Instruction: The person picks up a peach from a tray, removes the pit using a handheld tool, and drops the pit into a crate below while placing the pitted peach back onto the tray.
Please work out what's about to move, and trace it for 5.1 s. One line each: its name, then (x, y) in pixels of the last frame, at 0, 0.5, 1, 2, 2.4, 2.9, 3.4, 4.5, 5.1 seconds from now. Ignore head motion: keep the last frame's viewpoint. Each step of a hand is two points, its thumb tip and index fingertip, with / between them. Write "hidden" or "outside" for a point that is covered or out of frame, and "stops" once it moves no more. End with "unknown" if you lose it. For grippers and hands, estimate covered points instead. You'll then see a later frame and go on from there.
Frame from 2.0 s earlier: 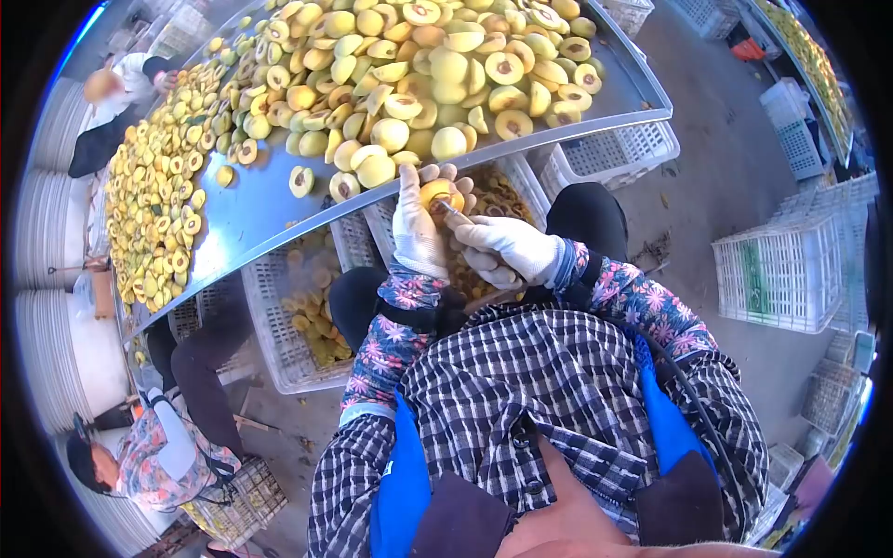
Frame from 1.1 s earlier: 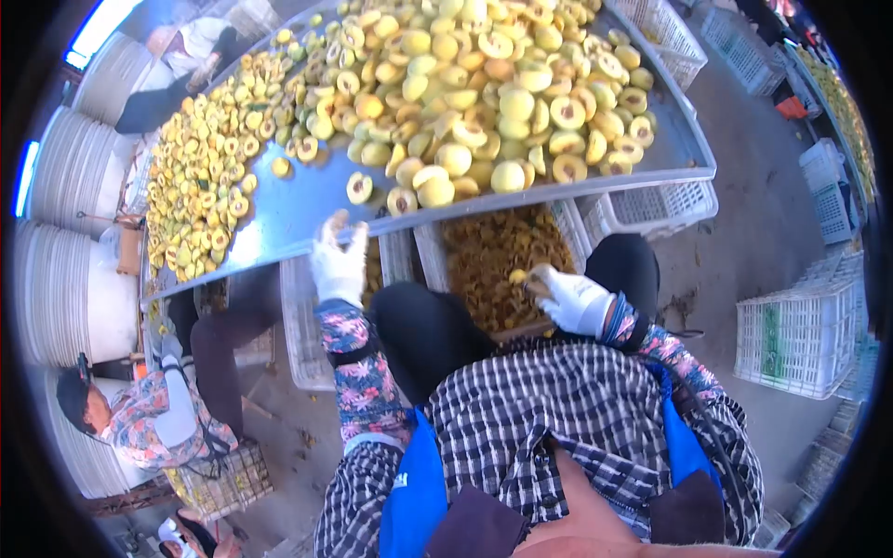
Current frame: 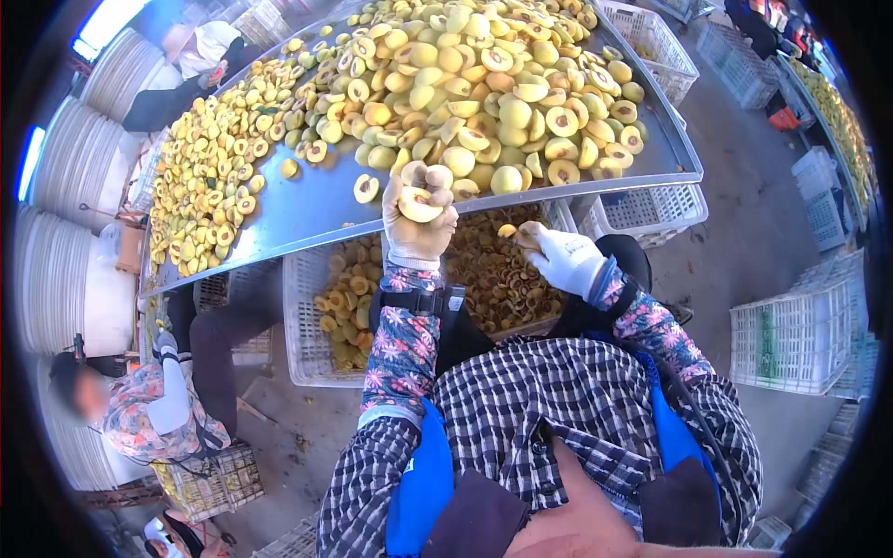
metal pitting tool with wooden handle: (525, 239) (515, 212) (480, 220) (497, 233) (507, 244) (527, 272) (527, 241) (505, 218) (546, 273)
yellow peach half: (420, 204) (449, 211) (459, 212) (489, 216) (495, 217) hidden hidden hidden hidden
yellow peach half: hidden (406, 200) (406, 200) (406, 200) (406, 200) (406, 198) (427, 168) (498, 201) hidden
left hand: (390, 182)/(426, 168) (408, 185)/(431, 176) (425, 183)/(448, 172) (458, 174)/(488, 194) (484, 178)/(505, 201) (409, 190)/(389, 169) (431, 165)/(427, 148) (478, 168)/(505, 178) (362, 206)/(341, 197)
right hand: (532, 253)/(528, 232) (517, 227)/(521, 199) (489, 242)/(494, 217) (510, 231)/(492, 257) (516, 242)/(508, 265) (532, 290)/(531, 267) (529, 260)/(530, 243) (519, 219)/(502, 245) (552, 289)/(543, 258)

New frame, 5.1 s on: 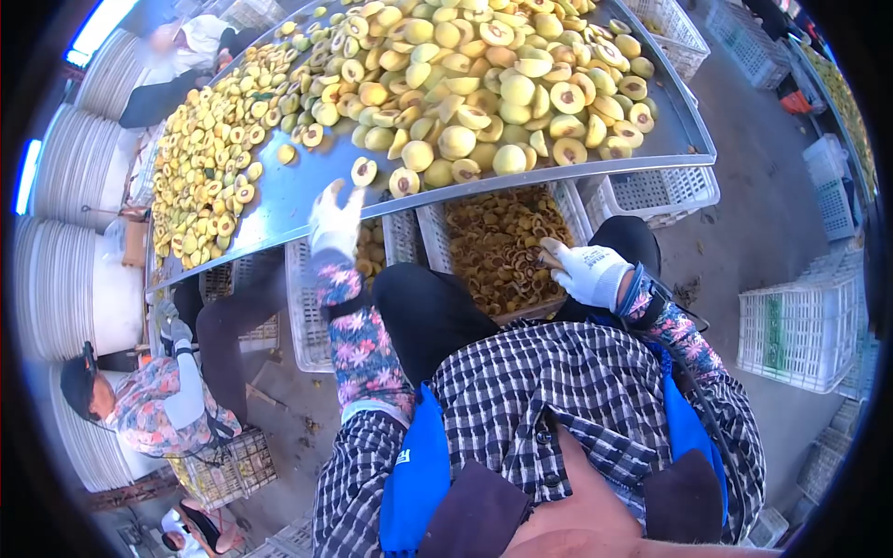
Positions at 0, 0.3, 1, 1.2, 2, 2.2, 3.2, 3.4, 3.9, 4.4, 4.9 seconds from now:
metal pitting tool with wooden handle: (551, 258) (537, 245) (483, 195) (486, 201) (503, 222) (501, 218) (531, 265) (541, 251) (502, 189) (504, 204) (510, 214)
yellow peach half: (403, 183) (407, 181) (459, 185) (461, 192) (490, 211) (490, 204) hidden hidden hidden hidden hidden
yellow peach half: hidden hidden hidden hidden hidden hidden hidden (430, 163) (464, 171) (481, 186) (496, 190)
left hand: (359, 191)/(338, 183) (418, 181)/(401, 171) (407, 152)/(455, 153) (410, 156)/(461, 165) (459, 154)/(495, 184) (454, 156)/(496, 178) (433, 157)/(456, 136) (425, 169)/(434, 148) (429, 150)/(462, 142) (440, 148)/(469, 147) (470, 156)/(496, 166)
right hand: (558, 275)/(548, 242) (546, 267)/(534, 233) (488, 222)/(493, 181) (493, 222)/(500, 197) (511, 239)/(507, 249) (517, 226)/(505, 252) (549, 287)/(530, 260) (546, 272)/(542, 233) (504, 216)/(512, 175) (506, 228)/(511, 196) (523, 216)/(510, 239)

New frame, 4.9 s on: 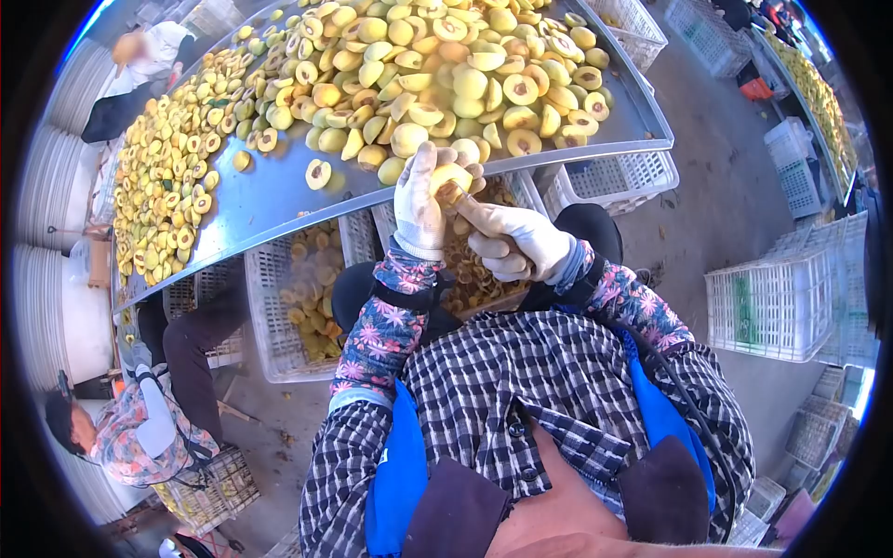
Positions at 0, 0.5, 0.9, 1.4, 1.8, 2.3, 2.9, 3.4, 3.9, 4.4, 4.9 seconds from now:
metal pitting tool with wooden handle: (465, 205) (481, 239) (494, 254) (490, 247) (468, 174) (461, 204) (462, 203) (468, 215) (502, 255) (490, 259) (477, 214)
yellow peach half: (449, 183) (418, 190) hidden hidden hidden hidden hidden hidden hidden hidden hidden
yellow peach half: (318, 173) (318, 173) (318, 173) (338, 156) (437, 159) (446, 180) (454, 184) (469, 198) hidden hidden hidden
greenish-yellow peach half: (392, 170) (392, 170) (392, 170) (392, 170) (392, 170) (392, 170) (392, 170) (392, 170) (392, 170) (394, 165) (365, 161)
left hand: (421, 149)/(448, 159) (402, 159)/(419, 165) (302, 187)/(279, 173) (348, 151)/(334, 146) (386, 142)/(429, 129) (404, 149)/(429, 155) (419, 146)/(454, 158) (464, 158)/(475, 178) (320, 203)/(308, 197) (403, 177)/(384, 145) (334, 144)/(369, 130)
right hand: (477, 207)/(466, 230) (491, 267)/(494, 263) (499, 271)/(508, 255) (494, 265)/(498, 248) (470, 202)/(477, 167) (462, 232)/(475, 210) (478, 212)/(471, 238) (487, 225)/(477, 246) (509, 274)/(498, 247) (502, 275)/(480, 252) (486, 236)/(482, 201)

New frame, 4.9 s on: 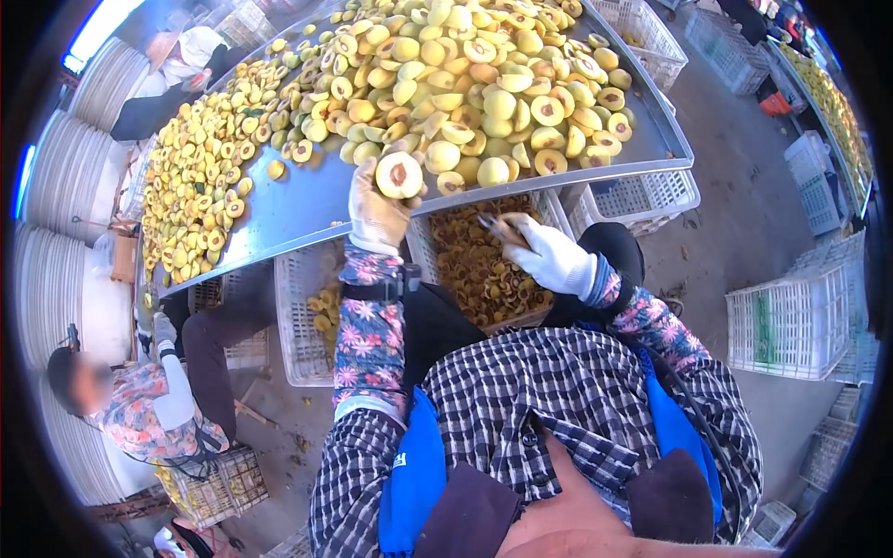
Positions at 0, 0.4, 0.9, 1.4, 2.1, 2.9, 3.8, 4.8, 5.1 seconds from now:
metal pitting tool with wooden handle: (504, 230) (477, 206) (482, 212) (485, 226) (509, 241) (483, 244) (522, 262) (487, 204) (489, 217)
greenish-yellow peach half: (399, 176) (453, 191) (463, 200) (474, 214) (448, 228) (466, 225) hidden hidden hidden
pale yellow peach half: (442, 156) (442, 156) (442, 156) (442, 156) (442, 156) (442, 156) (442, 156) (463, 193) (471, 202)
left hand: (370, 159)/(403, 146) (410, 171)/(451, 162) (405, 186)/(452, 168) (435, 173)/(469, 191) (424, 188)/(448, 202) (424, 191)/(466, 204) (429, 169)/(407, 144) (431, 176)/(465, 166) (440, 184)/(468, 176)
right hand: (512, 252)/(509, 218) (476, 232)/(488, 199) (484, 237)/(490, 210) (497, 226)/(486, 258) (518, 252)/(510, 266) (490, 267)/(498, 245) (526, 278)/(533, 260) (488, 228)/(498, 204) (492, 239)/(501, 205)

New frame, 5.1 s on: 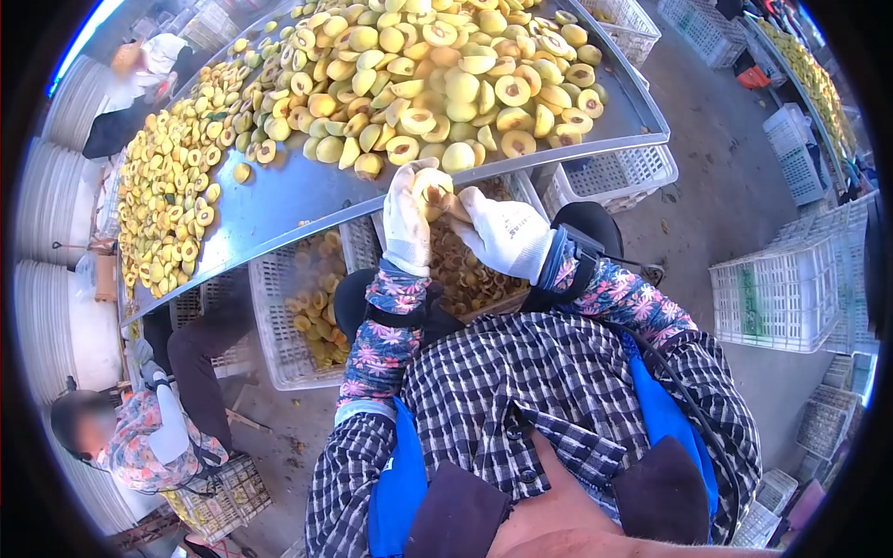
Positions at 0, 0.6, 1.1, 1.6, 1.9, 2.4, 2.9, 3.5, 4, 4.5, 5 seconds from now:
metal pitting tool with wooden handle: (453, 206) (461, 220) (458, 225) (460, 230) (458, 226) (469, 260) (494, 255) (487, 240) (476, 187) (464, 208) (470, 215)
pale yellow peach half: (433, 193) (438, 209) (442, 208) (453, 212) (449, 206) (417, 204) hidden hidden hidden hidden hidden
yellow peach half: (416, 172) (416, 172) (416, 172) (416, 172) (416, 172) (416, 172) (416, 172) (409, 168) (448, 168) (448, 186) (462, 191)
left hand: (399, 176)/(429, 166) (398, 170)/(442, 183) (417, 168)/(444, 184) (442, 171)/(462, 199) (415, 166)/(444, 185) (375, 178)/(407, 177) (335, 208)/(317, 198) (410, 159)/(394, 156) (421, 156)/(438, 139) (411, 158)/(446, 167) (430, 147)/(458, 174)
right hand: (458, 229)/(465, 194) (460, 240)/(470, 223) (458, 246)/(457, 243) (462, 241)/(459, 255) (466, 231)/(463, 255) (478, 282)/(478, 265) (499, 269)/(490, 236) (492, 262)/(489, 235) (477, 209)/(484, 176) (470, 232)/(479, 206) (478, 222)/(470, 239)

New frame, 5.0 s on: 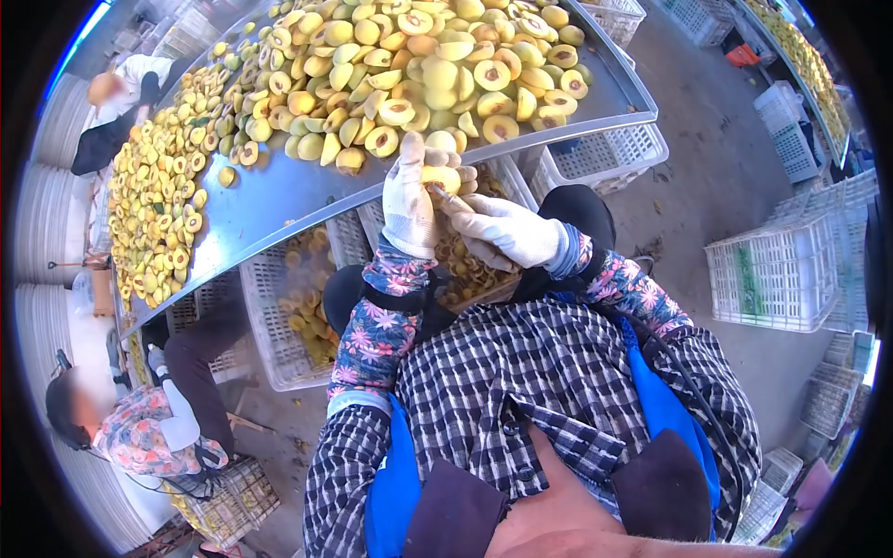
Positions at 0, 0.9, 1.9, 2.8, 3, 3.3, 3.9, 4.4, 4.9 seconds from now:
metal pitting tool with wooden handle: (449, 204) (485, 258) (413, 167) (428, 203) (420, 209) (413, 206) (418, 213) (470, 245) (483, 256)
yellow peach half: (382, 141) (382, 141) (380, 163) (405, 192) (403, 187) (407, 188) (416, 197) hidden hidden
left hand: (403, 136)/(435, 162) (321, 190)/(306, 178) (333, 152)/(360, 134) (363, 158)/(403, 168) (362, 157)/(401, 164) (370, 151)/(401, 164) (394, 157)/(420, 180) (282, 218)/(292, 219) (369, 155)/(342, 137)
right hand: (457, 210)/(452, 228) (494, 274)/(482, 245) (423, 195)/(420, 156) (436, 224)/(436, 195) (422, 224)/(420, 227) (429, 218)/(422, 234) (433, 225)/(432, 244) (482, 261)/(473, 246) (495, 272)/(479, 244)

